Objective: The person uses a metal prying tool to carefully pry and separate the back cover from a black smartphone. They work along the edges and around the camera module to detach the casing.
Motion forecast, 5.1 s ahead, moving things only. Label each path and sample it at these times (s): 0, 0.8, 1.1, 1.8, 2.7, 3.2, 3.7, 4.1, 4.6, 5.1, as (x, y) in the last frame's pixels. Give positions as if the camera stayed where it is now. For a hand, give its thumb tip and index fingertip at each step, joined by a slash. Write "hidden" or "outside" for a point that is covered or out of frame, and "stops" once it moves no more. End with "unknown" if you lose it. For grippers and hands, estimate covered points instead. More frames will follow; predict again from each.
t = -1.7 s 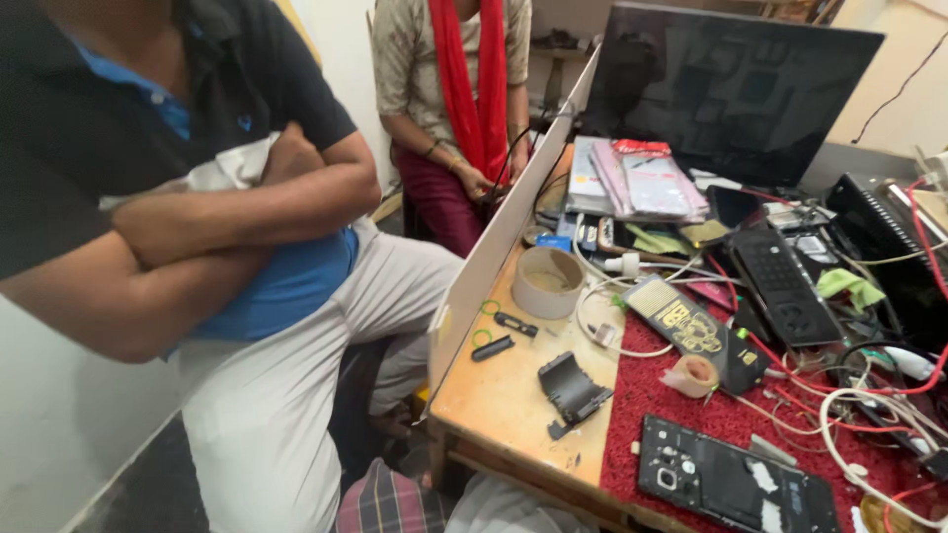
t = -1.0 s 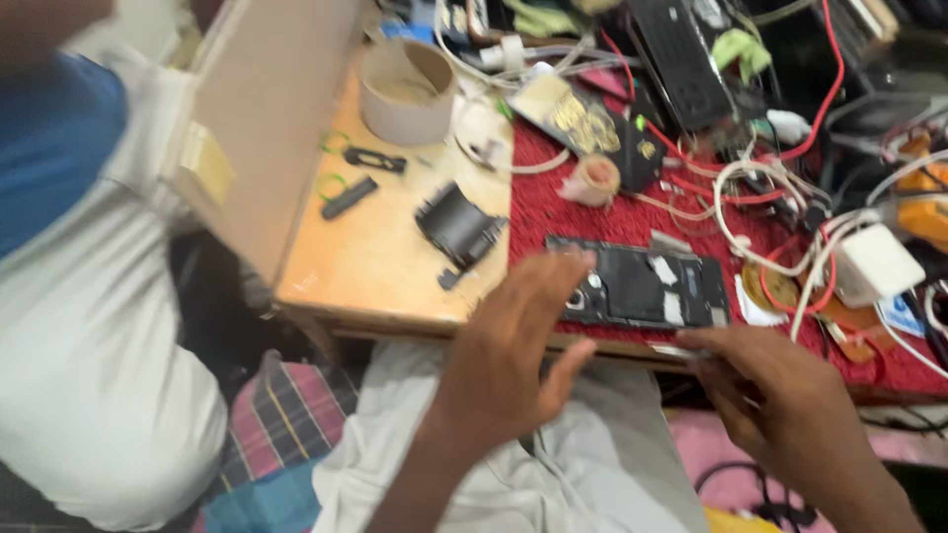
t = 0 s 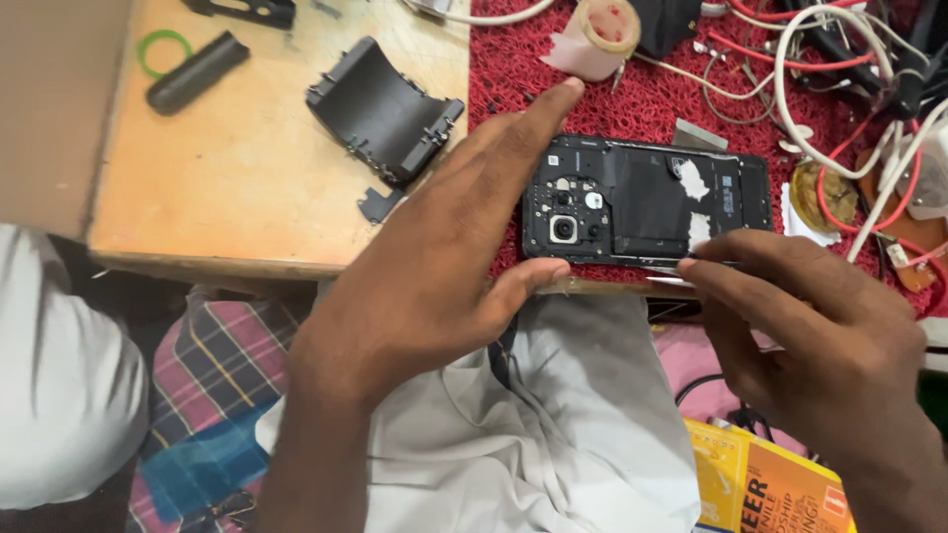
black smartphone with exposed back: (644, 204) (637, 187) (637, 189) (617, 183) (575, 172) (562, 171) (559, 168) (565, 170) (557, 173) (543, 177)
metal prying tool (tweezers): (689, 284) (695, 274) (695, 274) (607, 264) (608, 264) (591, 259) (548, 258) (546, 258) (577, 264) (566, 260)
left hand: (562, 275)/(568, 71) (554, 277)/(549, 77) (557, 275)/(547, 73) (544, 277)/(537, 68) (544, 274)/(511, 59) (534, 268)/(495, 58) (525, 265)/(491, 63) (521, 255)/(496, 74) (530, 272)/(496, 69) (515, 258)/(487, 71)
right hand: (701, 284)/(692, 260) (726, 289)/(702, 251) (713, 282)/(694, 248) (629, 272)/(608, 240) (633, 269)/(601, 234) (606, 276)/(567, 238) (605, 278)/(549, 235) (599, 287)/(546, 239) (601, 284)/(566, 235) (590, 279)/(569, 240)

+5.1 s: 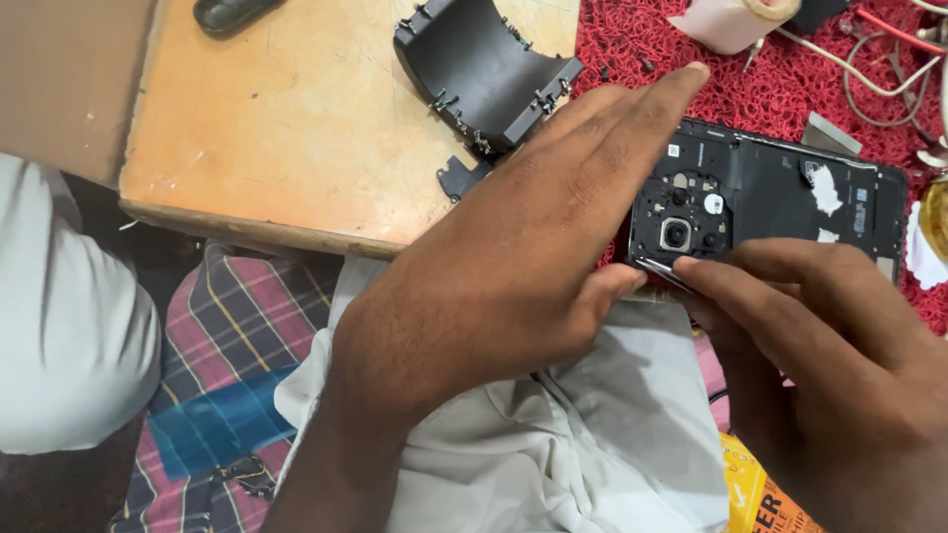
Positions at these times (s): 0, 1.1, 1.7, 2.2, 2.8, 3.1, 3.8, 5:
black smartphone with exposed back: (766, 207) (798, 207) (798, 208) (799, 202) stops
metal prying tool (tweezers): (683, 284) (727, 325) (715, 320) (703, 313) (746, 343) (745, 336) (721, 310) (733, 344)
left hand: (639, 278)/(694, 54) (677, 318)/(705, 202) (690, 311)/(705, 200) (689, 310)/(688, 222) (700, 305)/(689, 222) (700, 305)/(687, 219) (703, 308)/(691, 215) (708, 307)/(692, 206)
right hand: (705, 310)/(697, 264) (742, 340)/(735, 290) (740, 347)/(728, 294) (726, 331)/(720, 292) (708, 329)/(736, 296) (713, 345)/(741, 310) (723, 333)/(747, 304) (693, 341)/(735, 306)

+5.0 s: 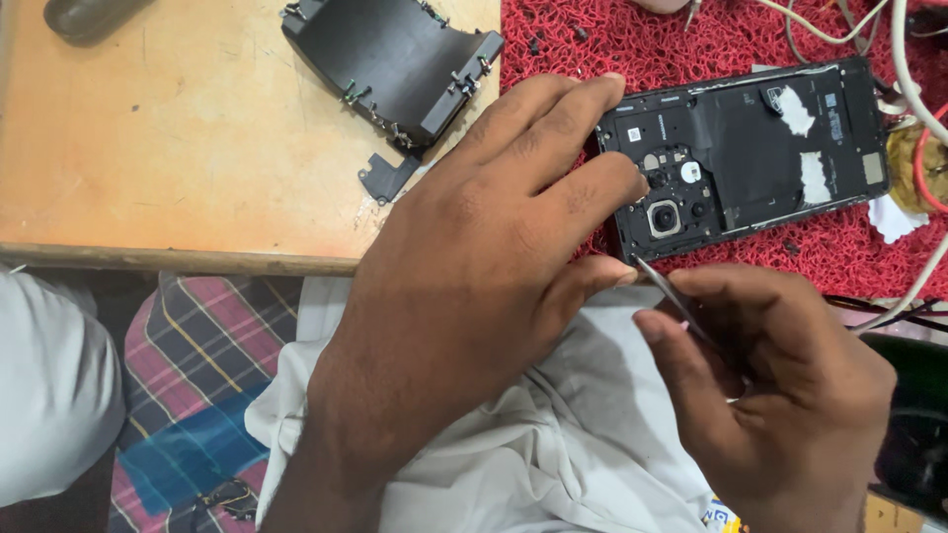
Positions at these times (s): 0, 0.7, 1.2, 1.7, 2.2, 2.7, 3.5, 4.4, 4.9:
metal prying tool (tweezers): (689, 317) (693, 323) (681, 311) (693, 317) (716, 301) (702, 264) (701, 264) (675, 258) (669, 288)
left hand: (650, 289)/(625, 176) (649, 287)/(628, 172) (645, 287)/(631, 166) (640, 290)/(630, 166) (627, 290)/(623, 128) (626, 291)/(621, 129) (625, 289)/(621, 116) (623, 289)/(624, 92) (628, 289)/(614, 89)
right hand: (649, 316)/(690, 276) (661, 310)/(689, 287) (658, 307)/(684, 282) (670, 302)/(692, 285) (687, 305)/(706, 278) (722, 296)/(717, 245) (743, 299)/(715, 232) (692, 286)/(686, 230) (662, 317)/(673, 266)

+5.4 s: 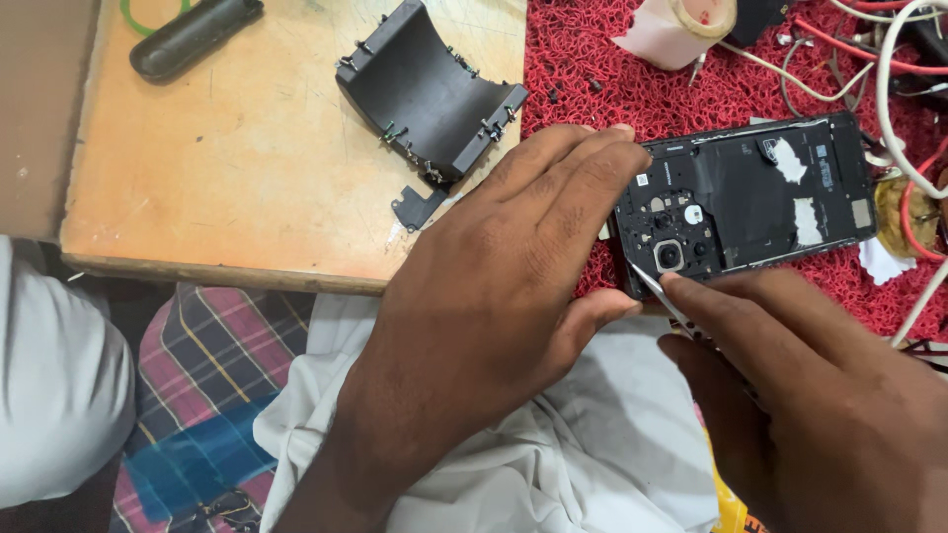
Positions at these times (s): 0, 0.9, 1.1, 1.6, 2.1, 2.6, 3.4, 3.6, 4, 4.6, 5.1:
metal prying tool (tweezers): (686, 321) (659, 311) (679, 330) (711, 333) (713, 333) (668, 292) (678, 284) (675, 280) (677, 282) (676, 272) (686, 281)
left hand: (642, 318)/(635, 143) (641, 320)/(638, 147) (640, 319)/(633, 151) (634, 318)/(627, 153) (633, 320)/(625, 170) (633, 322)/(624, 187) (638, 324)/(627, 191) stops
right hand: (675, 343)/(679, 281) (669, 351)/(674, 300) (662, 355)/(681, 293) (687, 350)/(700, 293) (691, 350)/(691, 292) (715, 348)/(687, 288) (703, 331)/(691, 265) (718, 333)/(685, 258) (712, 330)/(695, 268) (704, 303)/(701, 251) (727, 325)/(682, 260)

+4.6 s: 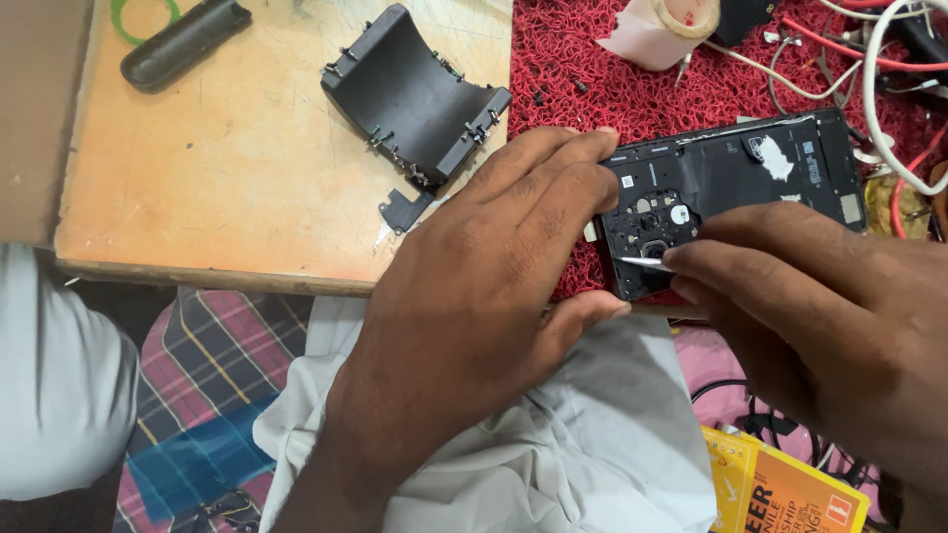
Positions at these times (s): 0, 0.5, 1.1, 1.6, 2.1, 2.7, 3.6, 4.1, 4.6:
metal prying tool (tweezers): (664, 265) (674, 274) (660, 265) (667, 270) (657, 271) (658, 264) (641, 275) (657, 255) (675, 260)
right hand: (691, 295)/(687, 245) (717, 317)/(668, 253) (695, 293)/(681, 244) (677, 293)/(667, 241) (692, 302)/(664, 244) (699, 297)/(676, 242) (676, 282)/(658, 243) (693, 276)/(662, 234) (684, 273)/(663, 232)

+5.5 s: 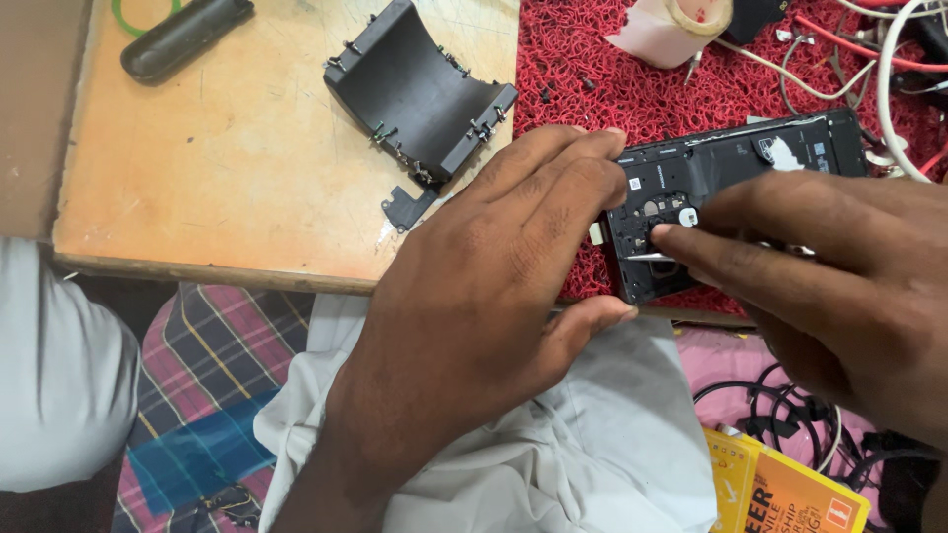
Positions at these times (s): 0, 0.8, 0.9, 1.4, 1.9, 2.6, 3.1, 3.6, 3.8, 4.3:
black smartphone with exposed back: (736, 201) (743, 203) (742, 202) (737, 203) (734, 208) (788, 238) (788, 238) (788, 238) (788, 238) hidden
metal prying tool (tweezers): (673, 258) (673, 282) (673, 284) (671, 298) (664, 309) (694, 382) (711, 426) (722, 453) (726, 463) hidden
left hand: (627, 328)/(615, 190) (634, 332)/(618, 188) (635, 331)/(619, 186) (631, 331)/(622, 188) (629, 331)/(619, 196) (678, 389)/(700, 296) (577, 530)/(577, 508) outside (656, 530)/(651, 502) (573, 318)/(595, 258)
right hand: (717, 284)/(669, 230) (693, 304)/(689, 260) (706, 313)/(685, 260) (712, 328)/(671, 274) (704, 360)/(686, 299) (698, 412)/(729, 387) outside (665, 464)/(668, 457) (719, 477)/(732, 461) (654, 181)/(628, 123)

